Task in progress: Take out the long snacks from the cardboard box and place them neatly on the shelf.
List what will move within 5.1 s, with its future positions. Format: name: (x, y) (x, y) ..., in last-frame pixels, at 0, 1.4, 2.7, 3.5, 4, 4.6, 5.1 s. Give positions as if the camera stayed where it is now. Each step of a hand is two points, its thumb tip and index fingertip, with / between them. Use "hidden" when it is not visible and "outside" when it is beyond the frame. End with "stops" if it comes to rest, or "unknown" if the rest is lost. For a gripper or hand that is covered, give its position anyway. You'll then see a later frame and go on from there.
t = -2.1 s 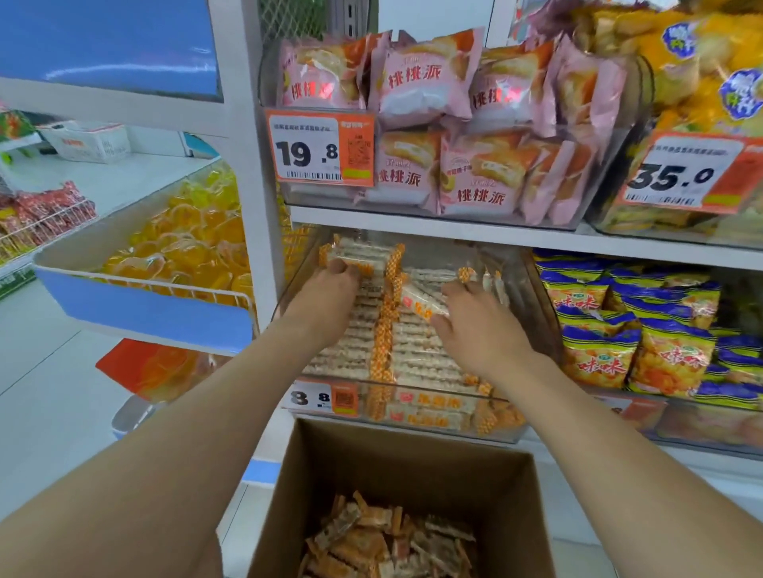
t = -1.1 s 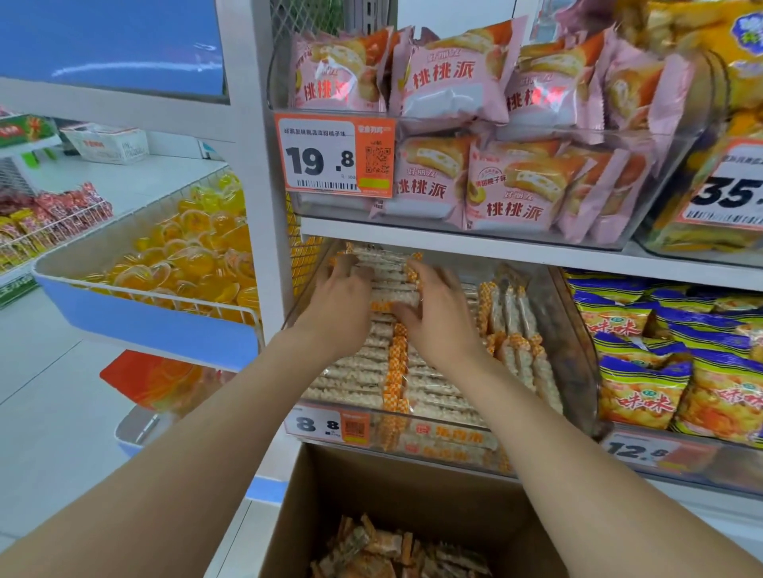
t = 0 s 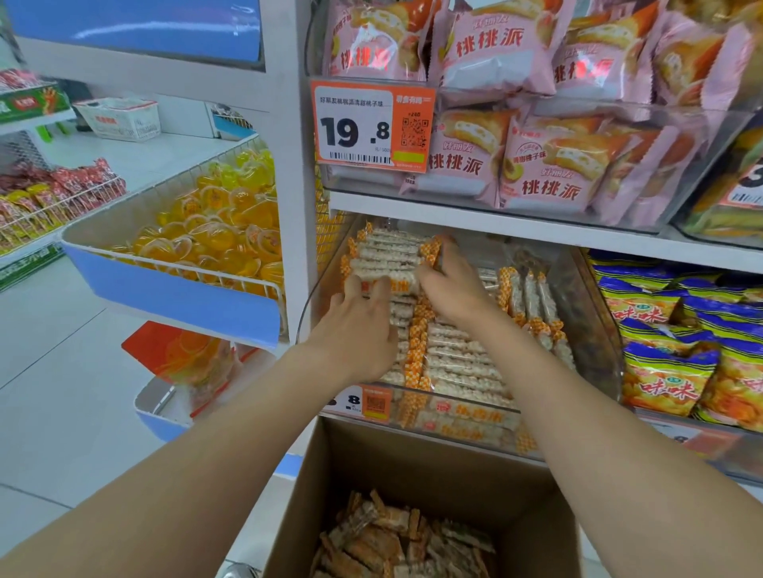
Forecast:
orange-and-white snack bars: hidden hidden outside outside (422, 569) (417, 319) (371, 298)
left hand: (391, 326)/(383, 279) (374, 324)/(375, 301) outside (390, 565)/outside outside/(421, 554) (355, 328)/(354, 301) (326, 322)/(332, 304)
right hand: (417, 267)/(441, 229) (465, 339)/(442, 332) outside outside/(433, 570) outside/(418, 564) (454, 341)/(444, 300) (400, 303)/(396, 277)

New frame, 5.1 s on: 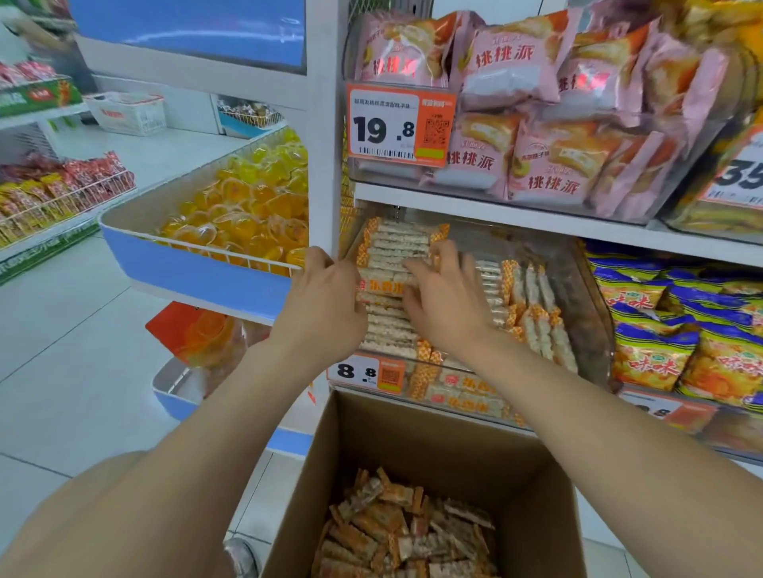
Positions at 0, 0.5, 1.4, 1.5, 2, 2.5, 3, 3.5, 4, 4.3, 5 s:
orange-and-white snack bars: hidden hidden hidden hidden hidden (436, 542) (469, 489) (475, 410) (439, 334) (432, 301) (387, 311)
left hand: (348, 300)/(353, 285) (356, 307)/(359, 284) (364, 577)/(370, 576) outside/(382, 573) outside/(377, 577) (405, 554)/(409, 534) (442, 497)/(449, 438) (451, 416)/(457, 345) (451, 323)/(441, 298) (362, 307)/(341, 273) (341, 313)/(358, 280)
right hand: (413, 288)/(409, 264) (418, 295)/(415, 260) (470, 553)/(478, 562) (485, 560)/(484, 560) outside (444, 502)/(440, 500) (484, 455)/(465, 459) (497, 389)/(483, 357) (457, 353)/(446, 312) (451, 318)/(446, 278) (398, 316)/(418, 271)

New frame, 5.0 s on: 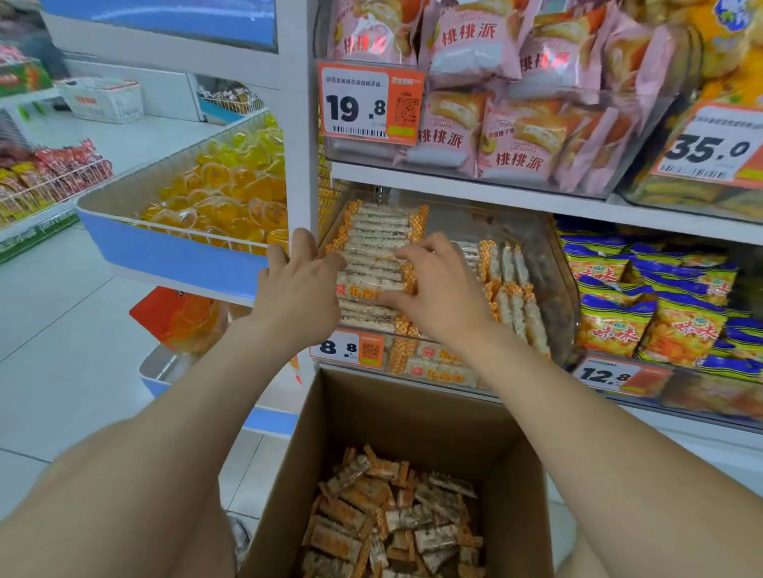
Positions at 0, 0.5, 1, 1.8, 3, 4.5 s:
orange-and-white snack bars: hidden hidden hidden hidden (419, 432) (356, 305)
left hand: (321, 291)/(337, 259) (322, 298)/(335, 266) (394, 457)/(399, 446) (358, 511)/(352, 475) (401, 459)/(413, 431) (320, 312)/(336, 271)
right hand: (376, 293)/(395, 249) (390, 281)/(385, 278) (440, 475)/(450, 502) (435, 531)/(436, 483) (436, 426)/(420, 417) (376, 299)/(375, 290)

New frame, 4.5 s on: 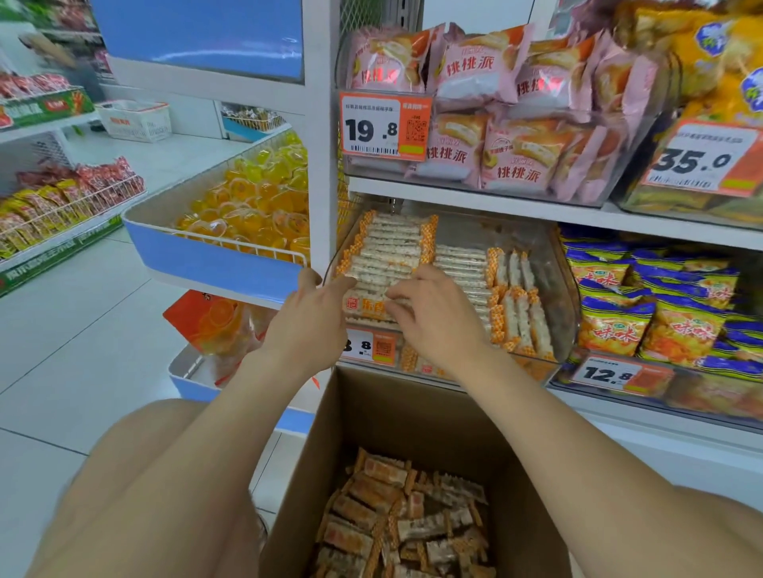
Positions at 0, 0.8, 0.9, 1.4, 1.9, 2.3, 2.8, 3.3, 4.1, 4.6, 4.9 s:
orange-and-white snack bars: hidden hidden hidden hidden hidden (405, 541) (427, 438) (440, 351) (475, 248) (456, 238) (457, 241)
left hand: (337, 312)/(352, 274) (400, 492)/(403, 484) (396, 514)/(391, 507) outside (377, 563)/(372, 564) (380, 554)/(378, 530) (415, 473)/(418, 440) (468, 364)/(461, 341) (446, 282)/(425, 244) (442, 278)/(421, 243) (440, 277)/(422, 243)
right hand: (389, 300)/(388, 292) (452, 513)/(443, 511) (442, 524)/(435, 519) outside outside (425, 547)/(421, 525) (454, 446)/(441, 435) (470, 381)/(454, 345) (492, 283)/(503, 246) (480, 259)/(480, 231) (483, 242)/(484, 226)

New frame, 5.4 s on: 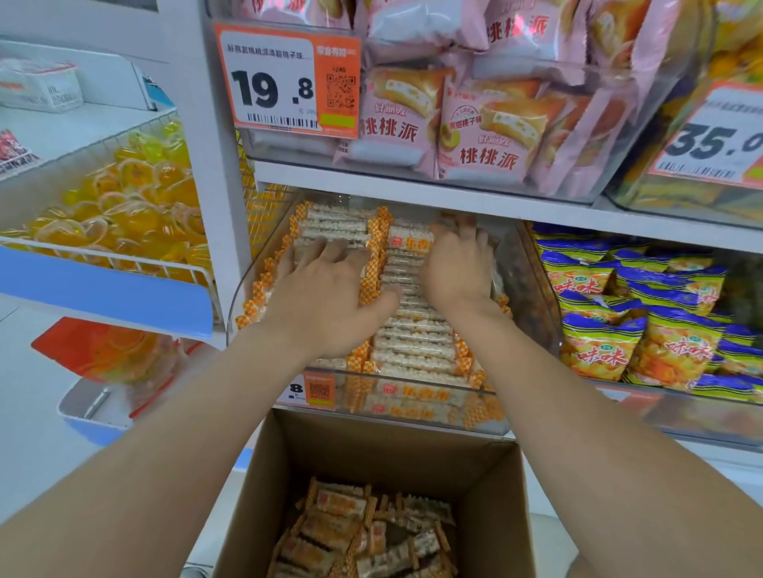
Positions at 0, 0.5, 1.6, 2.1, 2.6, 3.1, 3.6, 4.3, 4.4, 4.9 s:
orange-and-white snack bars: hidden hidden hidden (340, 541) (383, 530) (402, 507) (459, 292) (411, 252) stops
left hand: (397, 286)/(370, 252) (381, 384)/(378, 381) (317, 554)/(335, 524) (330, 552)/(334, 537) (350, 515)/(370, 518) (391, 518)/(410, 481) (373, 317)/(367, 267) (377, 310)/(371, 272) (376, 311)/(370, 272) (383, 310)/(372, 272)
right hand: (445, 258)/(441, 223) (425, 400)/(409, 427) outside/(396, 550) outside (404, 566)/(412, 550) (408, 542)/(412, 493) (486, 315)/(488, 279) (452, 270)/(437, 230) (450, 261)/(439, 230) (453, 278)/(446, 227)

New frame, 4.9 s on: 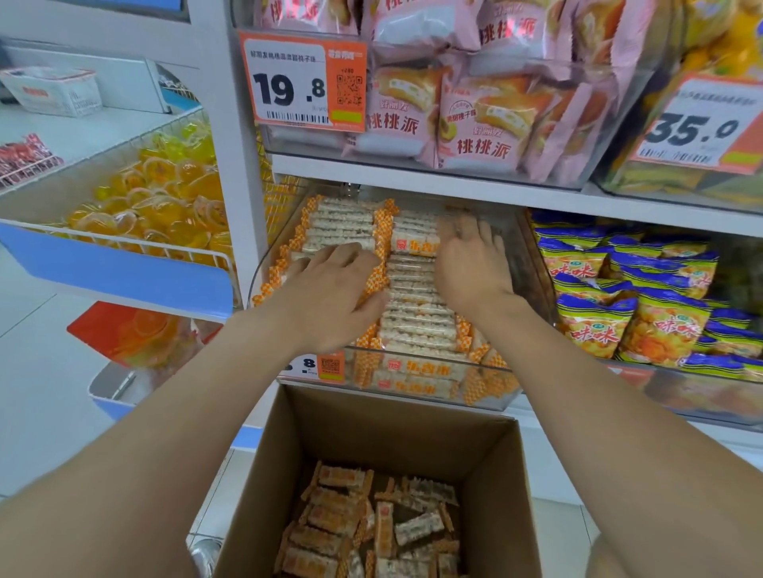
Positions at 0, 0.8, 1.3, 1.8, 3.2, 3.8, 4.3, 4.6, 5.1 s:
orange-and-white snack bars: hidden hidden hidden hidden (404, 491) (437, 264) (411, 257) stops
left hand: (388, 291)/(379, 257) (388, 536)/(390, 524) (365, 561)/(381, 500) (355, 550)/(375, 527) (382, 473)/(398, 454) (383, 297)/(369, 249) (394, 293)/(373, 255) (396, 298)/(375, 255) (393, 293)/(369, 244)
right hand: (455, 265)/(449, 217) (460, 552)/(472, 575) (447, 561)/(441, 565) outside/(400, 546) (396, 501)/(402, 461) (458, 285)/(459, 249) (438, 279)/(424, 228) (449, 267)/(431, 227) (441, 277)/(428, 248)

